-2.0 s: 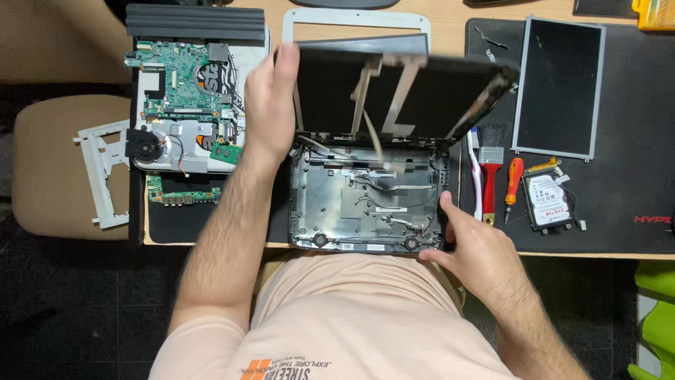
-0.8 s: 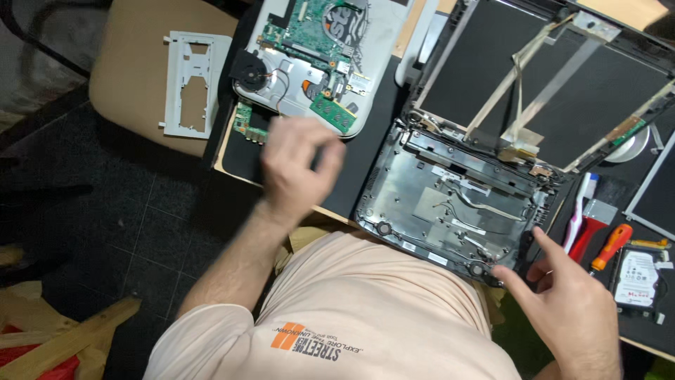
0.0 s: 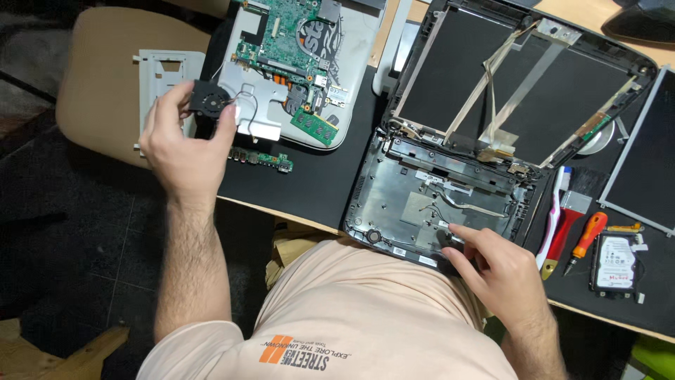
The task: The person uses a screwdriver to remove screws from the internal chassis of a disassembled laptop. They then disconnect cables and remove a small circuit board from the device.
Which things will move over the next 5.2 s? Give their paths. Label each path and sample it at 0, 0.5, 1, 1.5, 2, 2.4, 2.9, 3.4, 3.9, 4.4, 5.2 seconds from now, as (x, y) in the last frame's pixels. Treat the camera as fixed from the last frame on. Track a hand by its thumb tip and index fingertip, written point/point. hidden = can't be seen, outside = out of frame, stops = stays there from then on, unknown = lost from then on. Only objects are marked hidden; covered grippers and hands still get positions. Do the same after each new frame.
black cooling fan with metal heatsink plate: (237, 103) (317, 163) (410, 200) (400, 196) (392, 196) (391, 197) (402, 198) (409, 199) (410, 197) (409, 197) (416, 200)
left hand: (227, 106)/(192, 85) (309, 171)/(277, 143) (404, 217)/(383, 191) (348, 197)/(353, 175) (348, 199)/(355, 179) (348, 197)/(361, 176) (389, 196)/(400, 186) (388, 198)/(407, 187) (386, 199)/(407, 187) (397, 210)/(409, 186) (412, 209)/(421, 185)
right hand: (446, 253)/(449, 228) (440, 242)/(449, 220) (421, 237)/(438, 211) (421, 230)/(450, 208) (412, 228)/(439, 207) (411, 229)/(433, 207) (406, 231)/(429, 198) (444, 192)/(445, 181) (439, 180)/(435, 177) (463, 204)/(459, 200) (436, 203)/(437, 204)

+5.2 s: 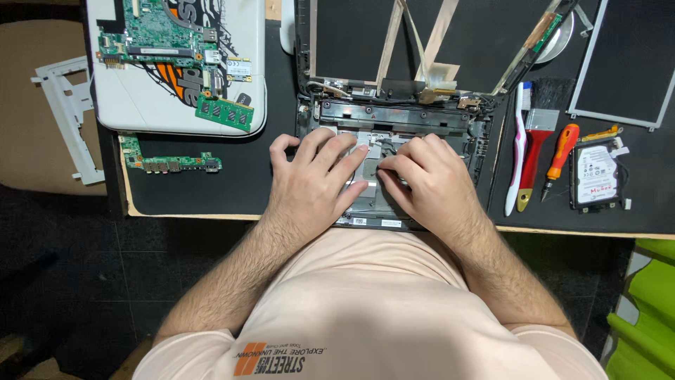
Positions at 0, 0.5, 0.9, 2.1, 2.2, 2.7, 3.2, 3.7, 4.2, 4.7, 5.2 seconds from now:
black cooling fan with metal heatsink plate: (365, 167) (357, 153) (339, 143) stops
orange-handled screwdriver: (561, 157) (565, 154) (564, 155) (510, 88) (507, 96) (494, 155) (491, 202) (574, 204) (566, 180) (558, 177) (565, 184)
round metal screw dish: (553, 38) (553, 38) (553, 38) (541, 28) (532, 39) (508, 103) (497, 161) stops
left hand: (361, 178)/(363, 151) (364, 176)/(371, 153) (358, 177)/(368, 156) (349, 175)/(354, 149) stops
right hand: (385, 165)/(386, 166) (561, 176)/(570, 165) (555, 167)/(581, 138) (523, 90)/(517, 66) (517, 94)/(512, 77) (493, 144)/(495, 137) (488, 196)/(488, 194) (560, 196)/(540, 190) (544, 168)/(574, 161) (534, 159)/(563, 169) (555, 175)/(585, 171)

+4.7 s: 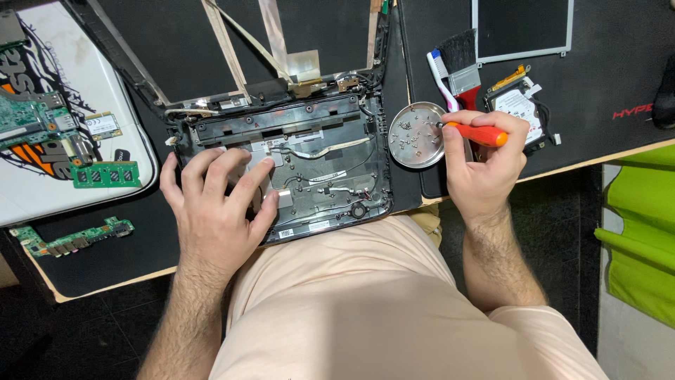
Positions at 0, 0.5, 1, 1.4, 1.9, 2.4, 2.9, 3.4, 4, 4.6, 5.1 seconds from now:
orange-handled screwdriver: (475, 133) (483, 138) (332, 157) (330, 159) (327, 168) (305, 141) (292, 138) (290, 140) (272, 148) stops
left hand: (274, 188)/(270, 164) (270, 191)/(264, 168) (282, 196)/(263, 182) (263, 192)/(265, 189) (267, 192)/(265, 191) (271, 194)/(259, 178) (271, 190)/(263, 171) (270, 190)/(264, 170) (268, 190)/(265, 176) stops
right hand: (447, 121)/(476, 124) (470, 133)/(499, 120) (318, 163)/(343, 141) (318, 167)/(343, 135) (309, 180)/(336, 146) (293, 155)/(306, 106) (283, 147)/(290, 101) (281, 149)/(287, 107) (277, 153)/(253, 131) (267, 155)/(263, 126) (270, 148)/(262, 121)

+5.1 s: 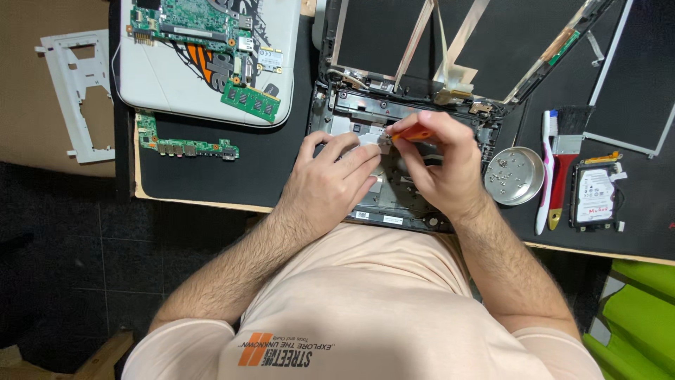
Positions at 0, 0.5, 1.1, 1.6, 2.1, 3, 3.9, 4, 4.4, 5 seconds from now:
orange-handled screwdriver: (409, 134) (414, 131) (420, 138) (420, 138) (417, 141) (411, 133) (402, 135) (400, 136) (396, 138) (402, 137)
left hand: (375, 172)/(376, 159) (376, 172)/(374, 158) (376, 153)/(375, 150) (375, 154)/(375, 152) (376, 154)/(376, 153) (375, 173)/(374, 156) (375, 177)/(375, 157) stops
right hand: (397, 137)/(421, 110) (401, 139)/(434, 110) (406, 145)/(449, 115) (404, 145)/(447, 115) (397, 154)/(445, 118) (397, 142)/(437, 113) (387, 140)/(419, 115) (389, 141)/(414, 117) (385, 142)/(406, 125) (389, 142)/(418, 124)

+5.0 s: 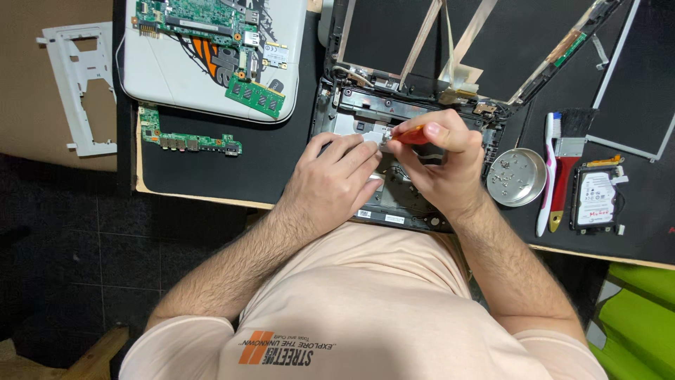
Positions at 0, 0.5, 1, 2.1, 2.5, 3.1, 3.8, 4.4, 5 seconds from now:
right hand: (393, 140)/(424, 123) (401, 136)/(423, 125) (395, 138)/(420, 121) (388, 143)/(411, 123) (389, 139)/(421, 120) (398, 136)/(400, 119) (387, 140)/(401, 139) (394, 136)/(418, 140) (386, 146)/(408, 140)

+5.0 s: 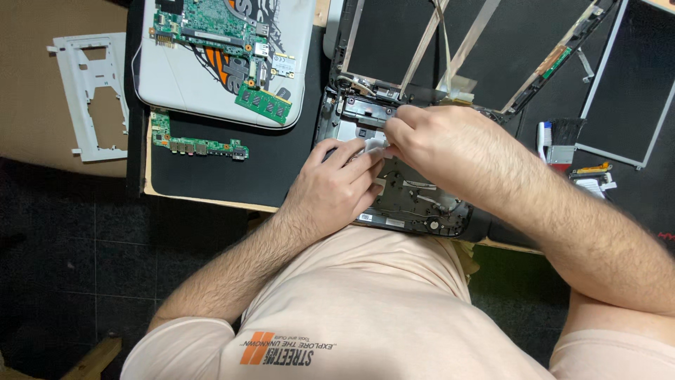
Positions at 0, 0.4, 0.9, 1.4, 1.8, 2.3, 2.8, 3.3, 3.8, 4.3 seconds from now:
right hand: (388, 151)/(409, 145) (415, 147)/(391, 146) (392, 147)/(388, 145) (380, 151)/(413, 147) (394, 147)/(409, 145) (421, 144)/(408, 142) (397, 149)/(406, 143) (409, 148)/(404, 151) (412, 150)/(410, 153) (395, 154)/(403, 145)

